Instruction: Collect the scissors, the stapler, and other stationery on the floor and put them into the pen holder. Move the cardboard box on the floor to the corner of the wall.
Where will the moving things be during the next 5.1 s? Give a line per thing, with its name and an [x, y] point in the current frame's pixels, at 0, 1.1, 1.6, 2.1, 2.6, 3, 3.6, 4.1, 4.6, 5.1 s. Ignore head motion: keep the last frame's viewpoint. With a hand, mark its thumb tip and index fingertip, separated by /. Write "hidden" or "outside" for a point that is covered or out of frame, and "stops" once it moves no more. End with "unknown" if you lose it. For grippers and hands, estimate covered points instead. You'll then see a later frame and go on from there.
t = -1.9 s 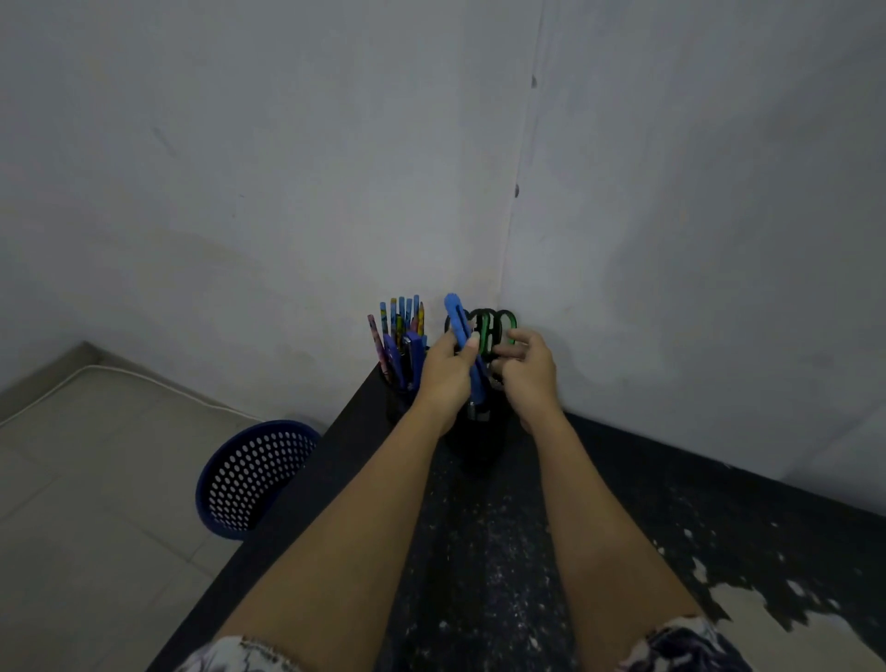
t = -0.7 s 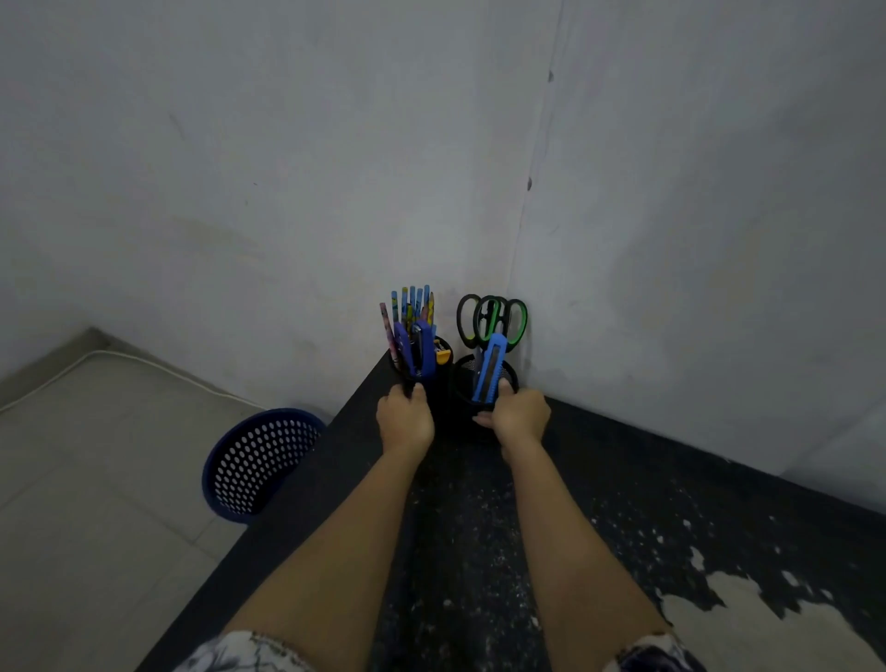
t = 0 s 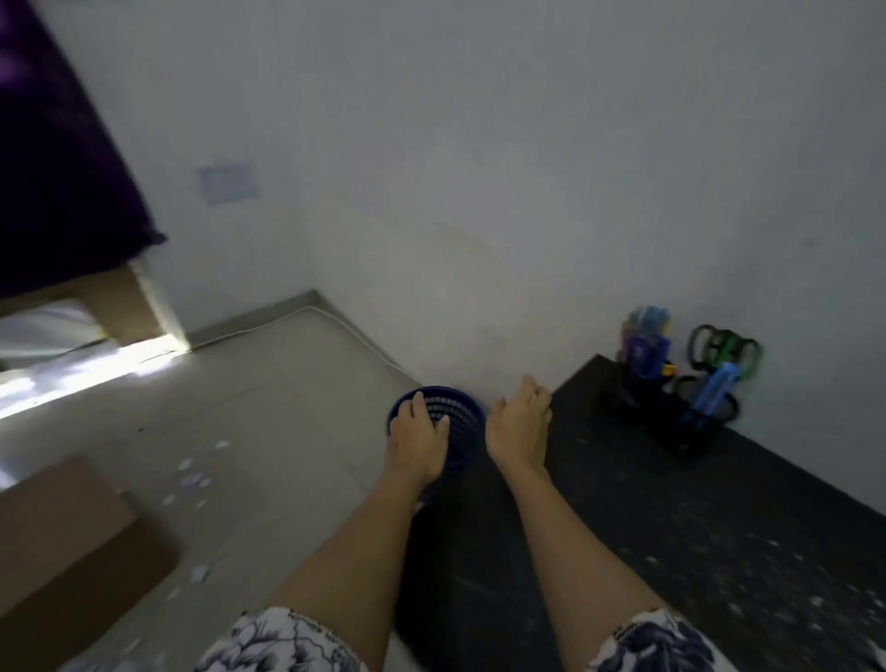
brown cardboard box: [72, 561] [72, 561] [69, 568] [45, 514] [150, 368] [221, 315] [260, 299] [271, 326] [273, 324] [282, 320]
left hand: [442, 413]/[416, 392] outside outside outside [22, 371]/outside [149, 289]/[107, 296] [228, 277]/[200, 283] [245, 309]/[217, 313] [246, 307]/[217, 314] [233, 289]/[207, 294]
right hand: [503, 395]/[527, 375] [14, 525]/[45, 507] [66, 544]/[122, 513] [13, 490]/[92, 465] [144, 341]/[203, 336] [229, 274]/[269, 275] [275, 262]/[301, 261] [287, 296]/[308, 291] [289, 294]/[310, 289] [277, 279]/[281, 275]

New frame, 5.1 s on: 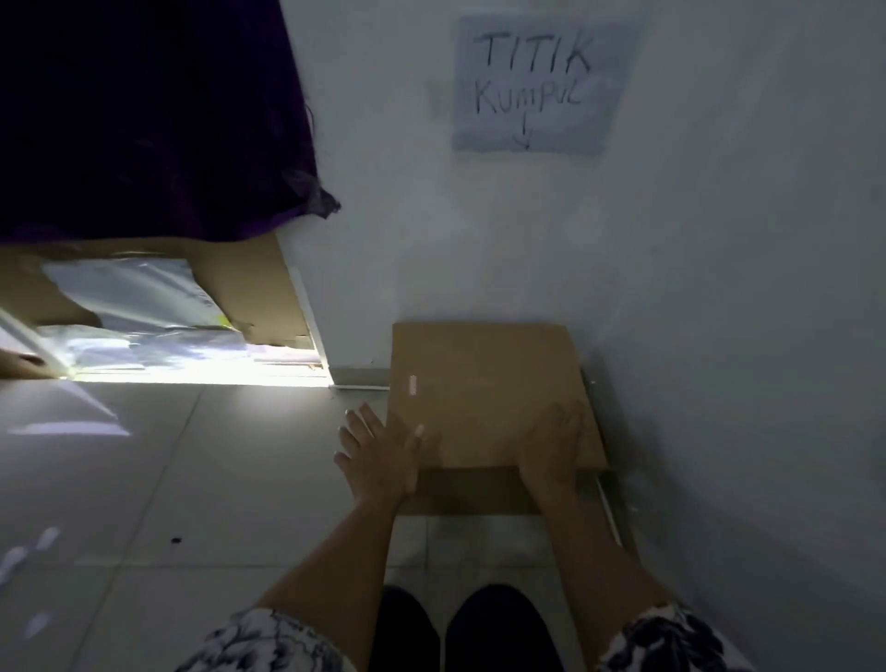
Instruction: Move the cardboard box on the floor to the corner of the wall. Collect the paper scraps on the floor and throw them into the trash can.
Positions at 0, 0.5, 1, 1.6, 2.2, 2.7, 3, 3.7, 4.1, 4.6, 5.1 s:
left hand: [418, 421]/[358, 402] [174, 457]/[19, 425] outside unknown
right hand: [541, 427]/[556, 408] [408, 395]/[450, 351] outside unknown

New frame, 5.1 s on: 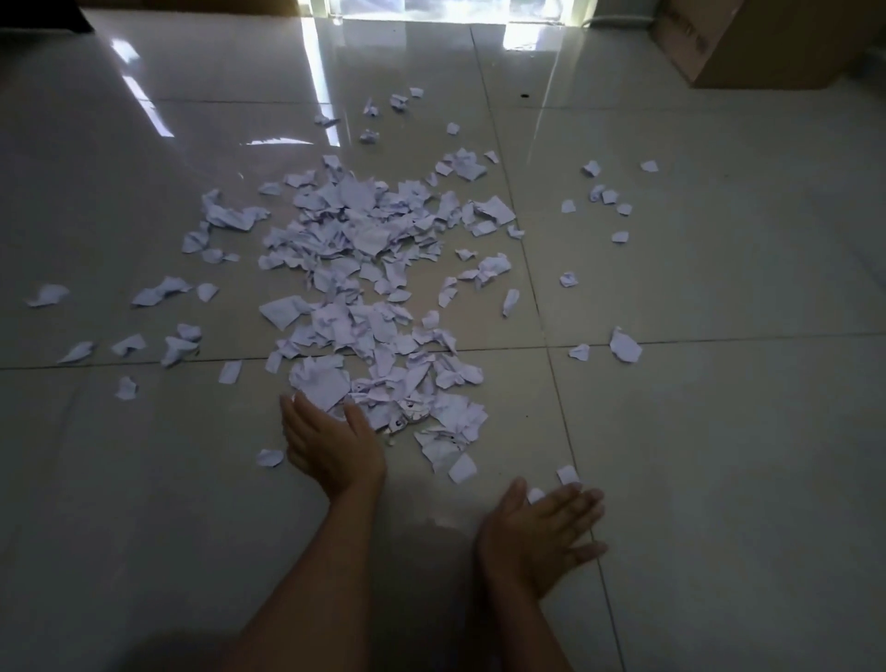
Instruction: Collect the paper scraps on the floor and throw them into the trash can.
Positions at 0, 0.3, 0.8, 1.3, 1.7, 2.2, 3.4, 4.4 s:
handful of white paper scraps: [395, 395] [426, 378] [429, 361] [409, 340] [417, 340] [540, 263] outside outside
left hand: [346, 402]/[297, 395] [400, 385]/[378, 375] [382, 327]/[350, 320] [383, 330]/[368, 310] [404, 307]/[422, 317] [548, 216]/[571, 235] outside outside
right hand: [515, 482]/[567, 493] [447, 406]/[483, 374] [552, 337]/[576, 323] [421, 320]/[433, 302] [428, 304]/[412, 302] [570, 222]/[547, 214] outside outside

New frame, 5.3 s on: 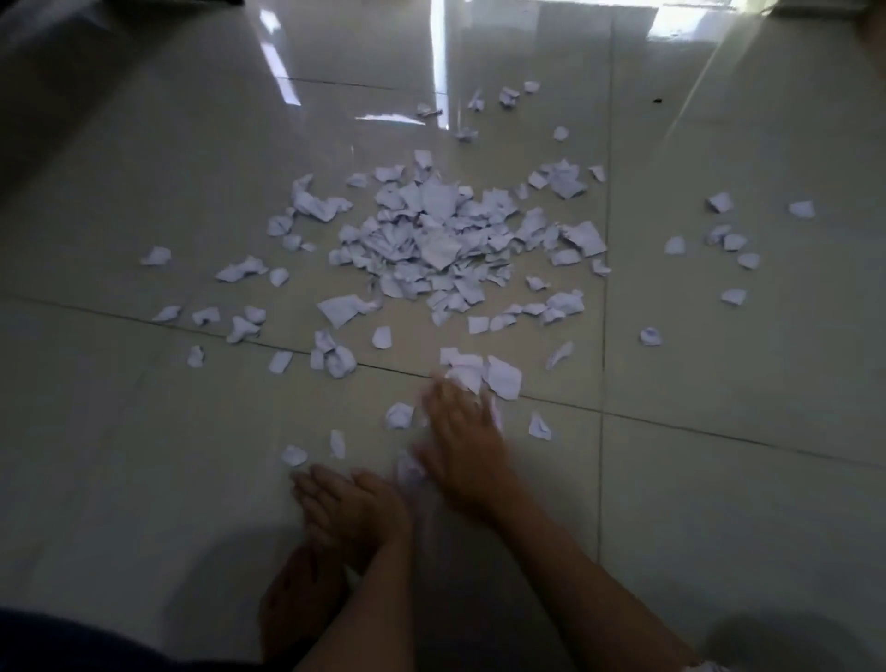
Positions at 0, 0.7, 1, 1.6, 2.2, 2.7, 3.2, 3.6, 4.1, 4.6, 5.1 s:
handful of white paper scraps: [436, 238] [441, 251] [451, 253] [478, 204] outside hidden hidden hidden hidden hidden hidden
left hand: [361, 469]/[336, 472] [377, 244]/[357, 242] [404, 225]/[397, 222] [466, 192]/[458, 180] outside unknown
right hand: [413, 438]/[422, 388] [517, 238]/[523, 238] [468, 227]/[486, 211] [480, 204]/[464, 191] outside unknown

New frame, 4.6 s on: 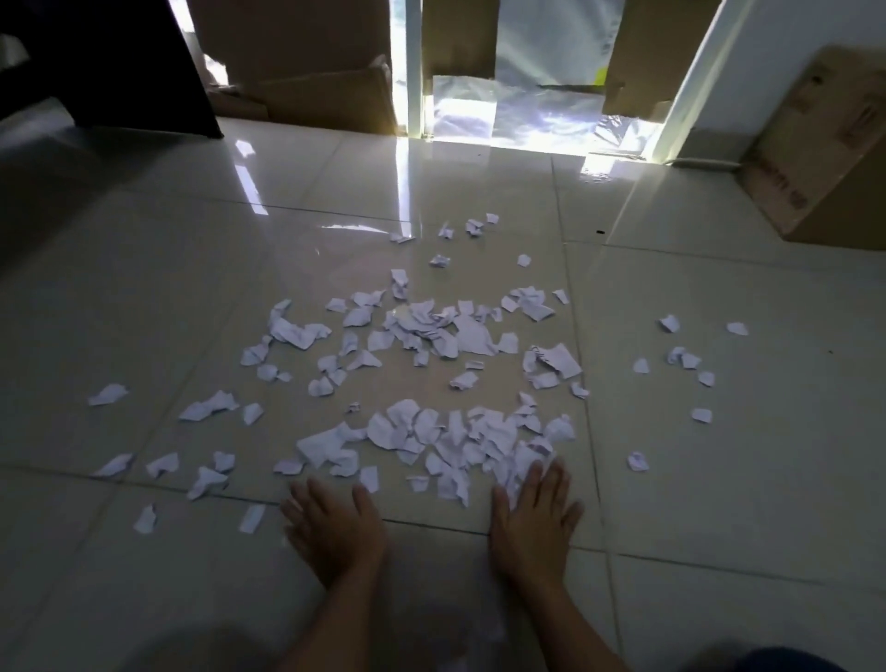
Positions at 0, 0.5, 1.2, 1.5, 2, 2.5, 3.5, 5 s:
handful of white paper scraps: [450, 441] [427, 415] [440, 352] [509, 321] outside hidden hidden hidden
left hand: [355, 487]/[306, 480] [412, 410]/[353, 390] [438, 371]/[459, 376] [505, 340]/[525, 342] outside unknown
right hand: [500, 485]/[542, 462] [520, 378]/[545, 356] [451, 367]/[440, 360] [514, 335]/[498, 326] outside unknown

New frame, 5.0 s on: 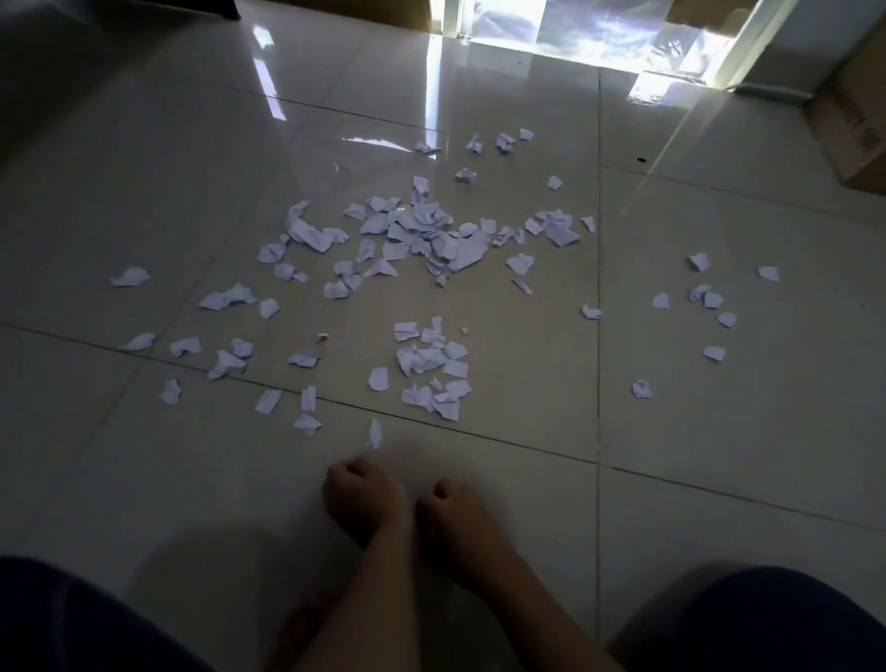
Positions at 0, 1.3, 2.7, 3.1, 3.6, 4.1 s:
handful of white paper scraps: [432, 370] [389, 331] [656, 162] outside hidden outside
left hand: [350, 465]/[354, 467] [334, 303]/[345, 309] [651, 159]/[689, 166] outside unknown
right hand: [426, 523]/[423, 508] [383, 321]/[385, 320] [653, 183]/[639, 179] outside unknown

